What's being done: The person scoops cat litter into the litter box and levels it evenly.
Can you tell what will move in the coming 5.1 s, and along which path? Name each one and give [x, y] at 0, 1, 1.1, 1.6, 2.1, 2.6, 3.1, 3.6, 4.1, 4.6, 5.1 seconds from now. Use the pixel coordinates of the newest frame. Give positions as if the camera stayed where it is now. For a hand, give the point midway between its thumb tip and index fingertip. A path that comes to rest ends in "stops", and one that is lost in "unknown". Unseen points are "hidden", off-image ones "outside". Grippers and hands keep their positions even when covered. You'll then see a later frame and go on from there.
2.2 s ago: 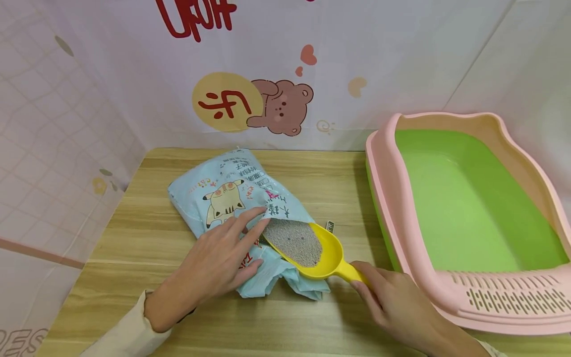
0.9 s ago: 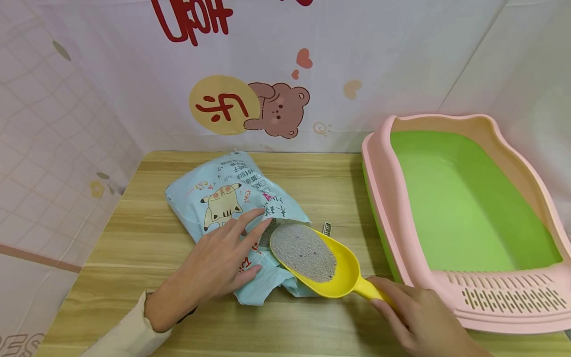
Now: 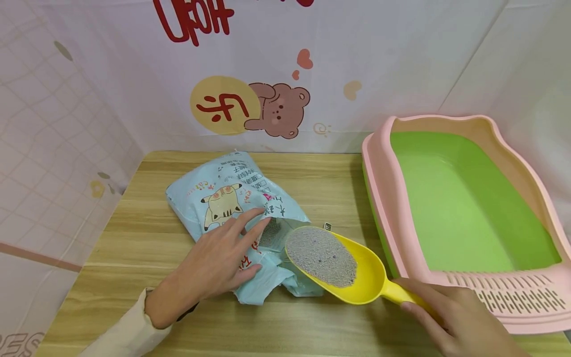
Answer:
yellow plastic litter scoop: [355, 271] [376, 254] [377, 249] [381, 227] [385, 211] [394, 196] [404, 183] [414, 174] [432, 163] [451, 157] [460, 162]
right hand: [398, 300] [425, 281] [424, 277] [426, 255] [428, 240] [437, 225] [449, 212] [459, 205] [475, 196] [489, 189] [495, 189]

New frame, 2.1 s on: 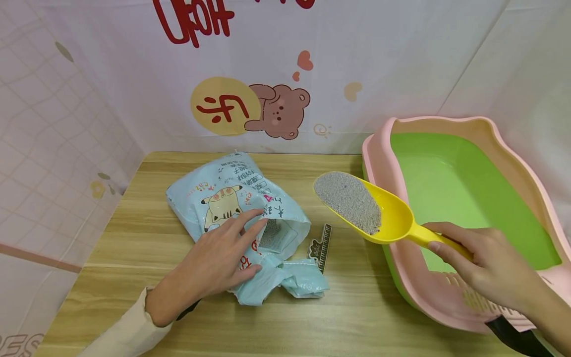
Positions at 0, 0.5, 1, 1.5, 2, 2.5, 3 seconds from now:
yellow plastic litter scoop: [385, 213] [394, 198] [403, 184] [414, 175] [432, 165] [451, 159] [460, 164]
right hand: [428, 242] [437, 227] [449, 214] [459, 207] [475, 198] [489, 191] [495, 191]

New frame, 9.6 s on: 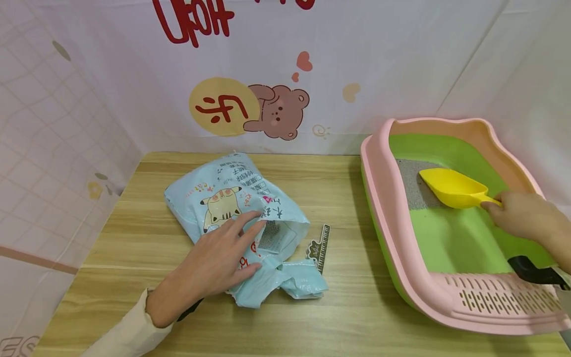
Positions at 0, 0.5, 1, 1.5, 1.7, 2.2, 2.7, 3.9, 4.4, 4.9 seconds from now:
yellow plastic litter scoop: hidden hidden hidden [391, 206] [363, 242] [323, 247] [310, 243] [303, 244] [298, 242] [288, 238]
left hand: [263, 245] [264, 240] [266, 235] [262, 230] [262, 229] [269, 227] stops

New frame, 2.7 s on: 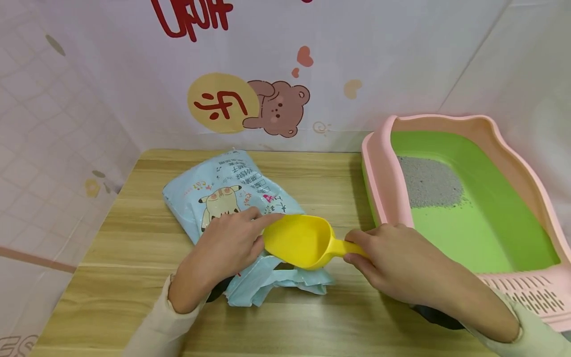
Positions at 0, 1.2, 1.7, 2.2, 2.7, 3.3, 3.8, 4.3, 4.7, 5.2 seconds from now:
yellow plastic litter scoop: [311, 243] [304, 244] [298, 241] [288, 237] [283, 233] [278, 231] [279, 226] [281, 226] [288, 229] [299, 237]
right hand: [349, 259] [340, 255] [328, 253] [314, 253] [309, 249] [298, 247] [296, 241] [302, 241] [313, 247] [327, 260]

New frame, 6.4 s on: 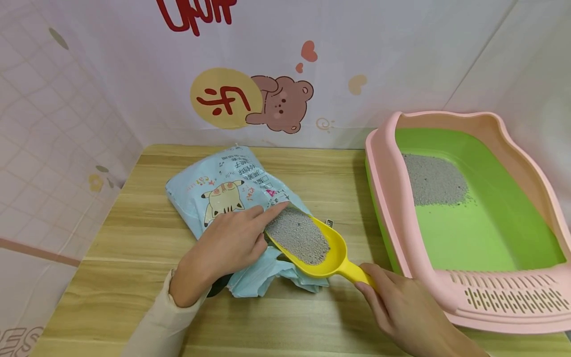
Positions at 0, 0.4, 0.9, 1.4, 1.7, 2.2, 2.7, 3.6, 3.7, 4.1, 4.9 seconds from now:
yellow plastic litter scoop: [323, 250] [326, 252] [329, 257] [333, 262] [341, 263] [359, 262] [371, 243] [386, 199] [389, 195] [400, 180] [453, 162]
right hand: [358, 282] [365, 287] [370, 294] [373, 299] [381, 299] [405, 297] [414, 283] [427, 234] [429, 229] [442, 216] [494, 196]

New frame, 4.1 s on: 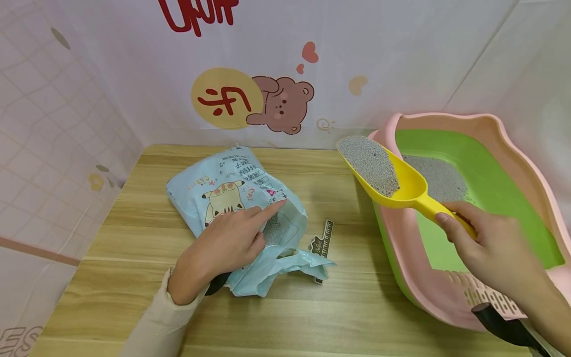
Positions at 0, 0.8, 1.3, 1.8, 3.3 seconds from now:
yellow plastic litter scoop: [400, 181] [453, 163] [465, 162] [446, 174] [439, 193]
right hand: [442, 217] [493, 198] [505, 194] [480, 199] [469, 205]

